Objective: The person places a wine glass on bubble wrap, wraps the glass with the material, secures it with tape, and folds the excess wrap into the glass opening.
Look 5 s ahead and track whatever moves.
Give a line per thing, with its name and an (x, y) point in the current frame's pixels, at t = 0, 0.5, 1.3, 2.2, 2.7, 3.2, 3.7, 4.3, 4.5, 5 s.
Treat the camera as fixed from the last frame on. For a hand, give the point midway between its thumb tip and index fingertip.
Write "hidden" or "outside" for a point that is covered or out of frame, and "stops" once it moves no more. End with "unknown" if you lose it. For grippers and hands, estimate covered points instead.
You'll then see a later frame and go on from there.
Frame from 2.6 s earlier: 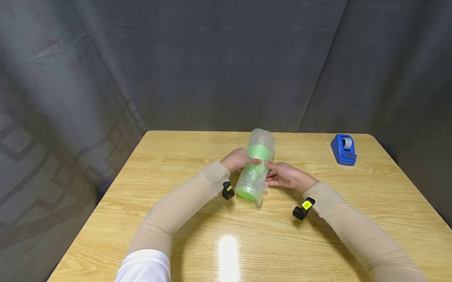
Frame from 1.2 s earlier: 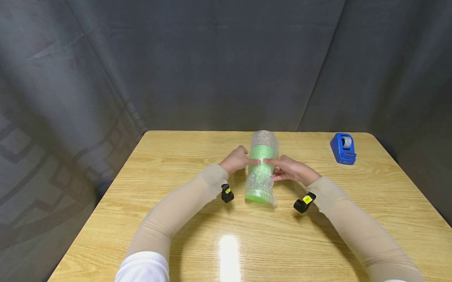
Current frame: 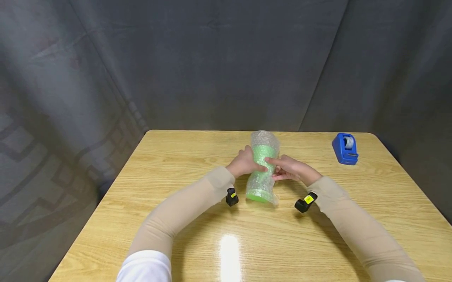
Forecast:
left hand: (261, 159) (259, 158) (268, 169) (268, 166) (267, 167) (265, 165) (261, 158) stops

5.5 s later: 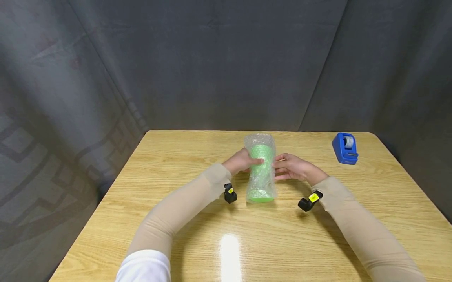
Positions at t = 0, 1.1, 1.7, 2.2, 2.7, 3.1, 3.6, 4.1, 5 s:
left hand: (264, 155) (265, 165) (261, 158) (264, 157) (263, 160) (263, 159) (263, 160) (269, 160) (267, 159)
right hand: (276, 163) (278, 156) stops

